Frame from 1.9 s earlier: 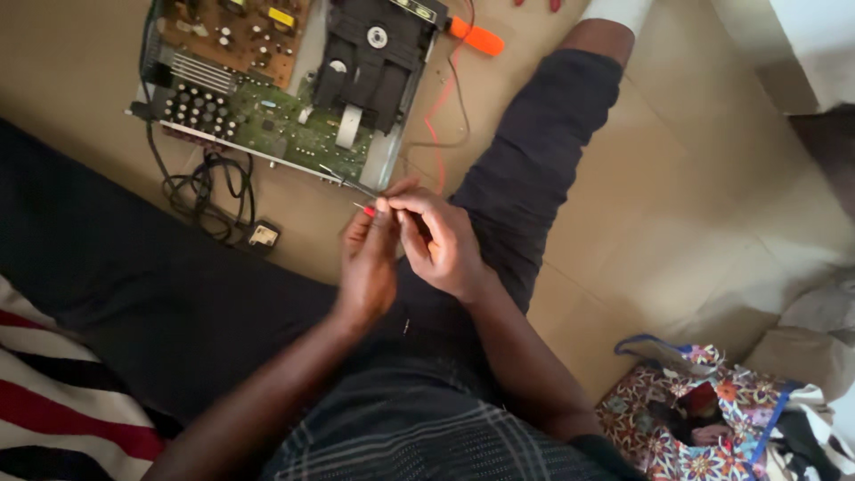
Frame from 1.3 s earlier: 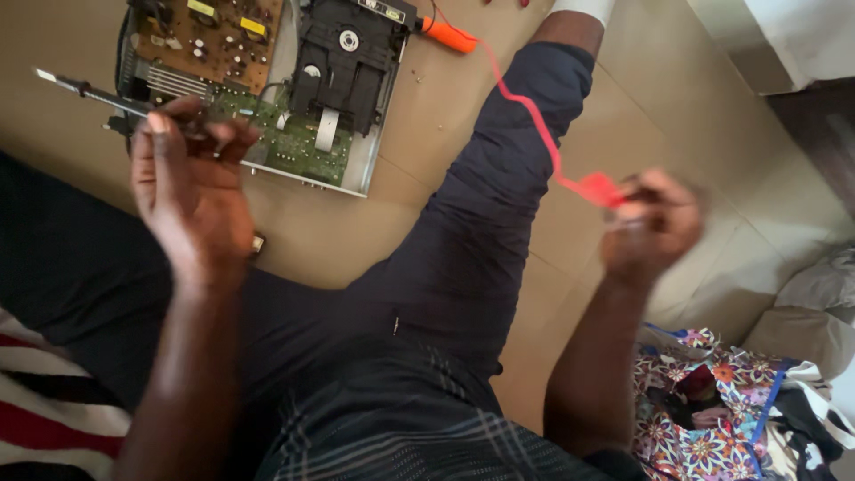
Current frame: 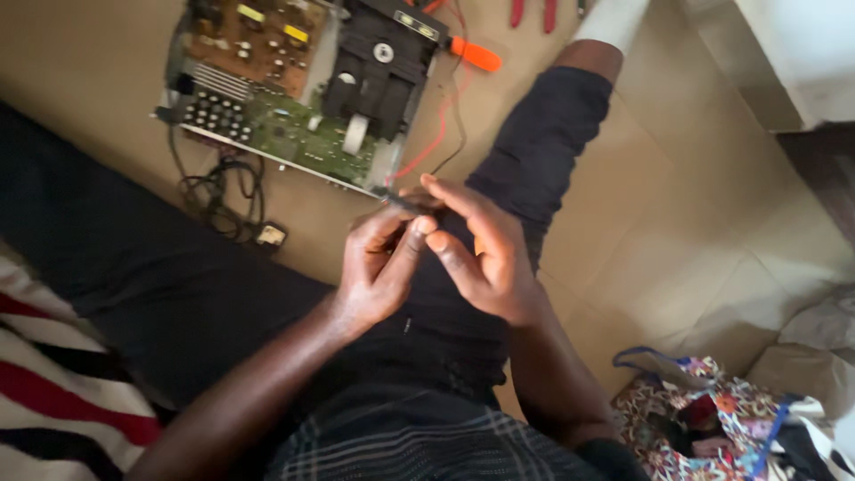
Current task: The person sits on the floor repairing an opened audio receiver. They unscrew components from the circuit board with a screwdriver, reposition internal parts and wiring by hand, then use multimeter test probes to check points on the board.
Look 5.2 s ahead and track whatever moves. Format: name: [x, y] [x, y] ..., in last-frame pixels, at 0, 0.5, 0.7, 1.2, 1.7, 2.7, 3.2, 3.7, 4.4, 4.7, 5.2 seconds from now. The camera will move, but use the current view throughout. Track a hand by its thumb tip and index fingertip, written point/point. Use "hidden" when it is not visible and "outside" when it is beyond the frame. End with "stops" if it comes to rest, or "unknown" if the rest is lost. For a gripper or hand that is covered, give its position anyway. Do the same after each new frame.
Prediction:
red multimeter test probe: hidden [275, 194] [246, 169] [227, 82] [233, 92] [251, 94] [252, 98] [258, 101] stops
black multimeter test probe: [409, 206] [548, 152] [525, 163] [390, 140] [338, 72] [315, 83] [312, 82] [311, 83] stops
left hand: [426, 229]/[436, 216] [273, 184]/[254, 123] [247, 154]/[205, 94] [220, 92]/[239, 65] [241, 88]/[231, 79] [255, 101]/[254, 80] [255, 104]/[255, 83] [261, 105]/[262, 90] [258, 104]/[260, 86] stops
right hand: [428, 236]/[431, 179] [565, 169]/[570, 156] [560, 176]/[554, 162] [376, 146]/[375, 137] [350, 74]/[345, 61] [314, 88]/[310, 77] stops

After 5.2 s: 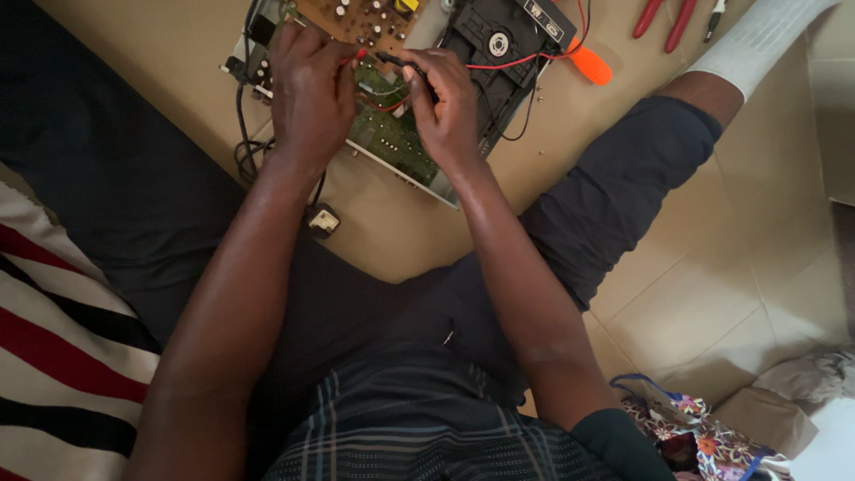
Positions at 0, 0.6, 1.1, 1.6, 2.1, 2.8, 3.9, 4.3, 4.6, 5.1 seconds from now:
red multimeter test probe: [349, 61] [350, 61] [351, 60] [353, 59] [351, 58] [348, 59] [349, 59] [356, 65] [355, 73] [364, 75]
black multimeter test probe: [405, 64] [404, 61] [403, 61] [420, 76] [409, 90] stops
left hand: [343, 64]/[351, 49] [341, 66]/[352, 47] [348, 62]/[353, 48] [341, 67]/[350, 50] [342, 67]/[352, 46] [341, 65]/[350, 47] [340, 65]/[350, 50] [346, 74]/[355, 57] [350, 81]/[356, 67] [357, 81]/[366, 64]
right hand: [407, 71]/[405, 53] [406, 66]/[404, 49] [406, 69]/[404, 51] [424, 88]/[426, 69] [413, 99]/[411, 80] [415, 94]/[413, 74] [415, 98]/[411, 81] stops

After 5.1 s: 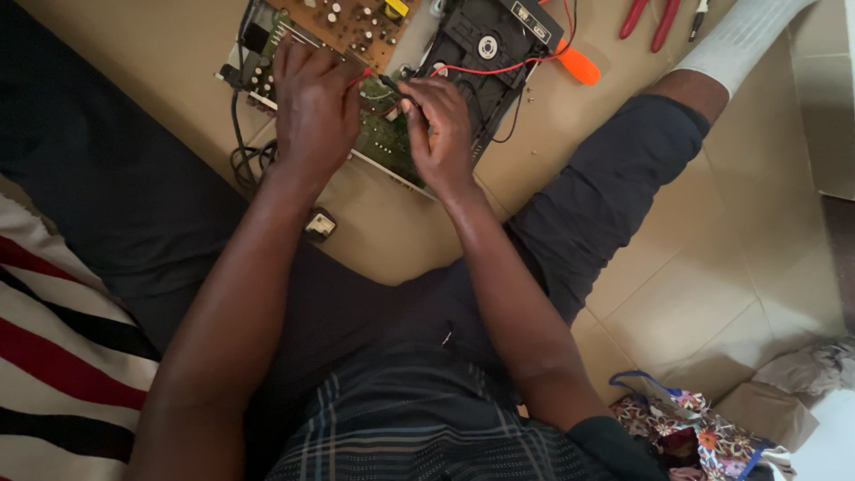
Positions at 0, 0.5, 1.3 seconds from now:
red multimeter test probe: [357, 80] [358, 81] [332, 97]
left hand: [350, 86]/[358, 69] [348, 89]/[359, 78] [328, 109]/[336, 85]

